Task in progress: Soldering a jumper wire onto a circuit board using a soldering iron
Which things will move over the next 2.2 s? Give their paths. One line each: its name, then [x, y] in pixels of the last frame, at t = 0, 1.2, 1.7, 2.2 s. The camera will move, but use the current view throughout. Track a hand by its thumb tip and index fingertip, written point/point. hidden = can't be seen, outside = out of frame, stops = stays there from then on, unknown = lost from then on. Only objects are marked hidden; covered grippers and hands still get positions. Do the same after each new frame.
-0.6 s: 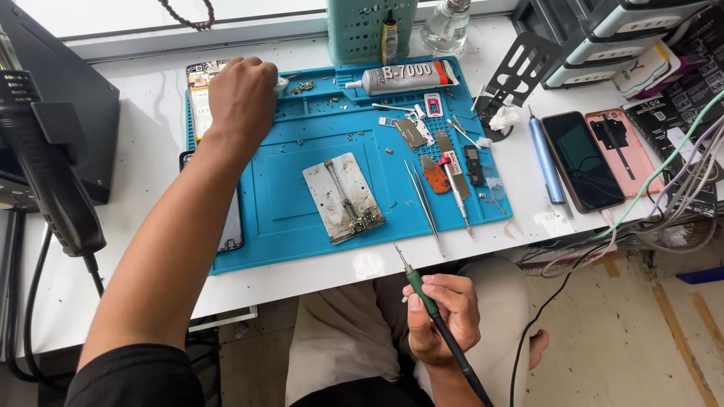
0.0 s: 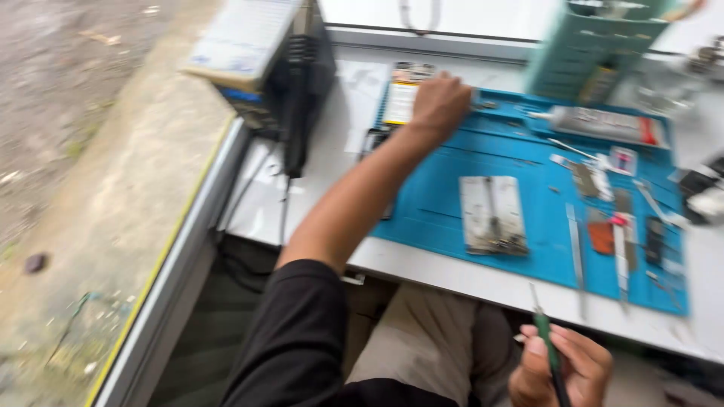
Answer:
green and black soldering iron: [551, 353] [561, 318] [561, 320] [544, 319]
left hand: [465, 104]/[460, 103] [392, 243]/[378, 263] [387, 249]/[375, 265] [415, 325]/[396, 325]
right hand: [542, 343]/[556, 342] [550, 314]/[563, 310] [553, 314]/[561, 311] [540, 305]/[548, 305]

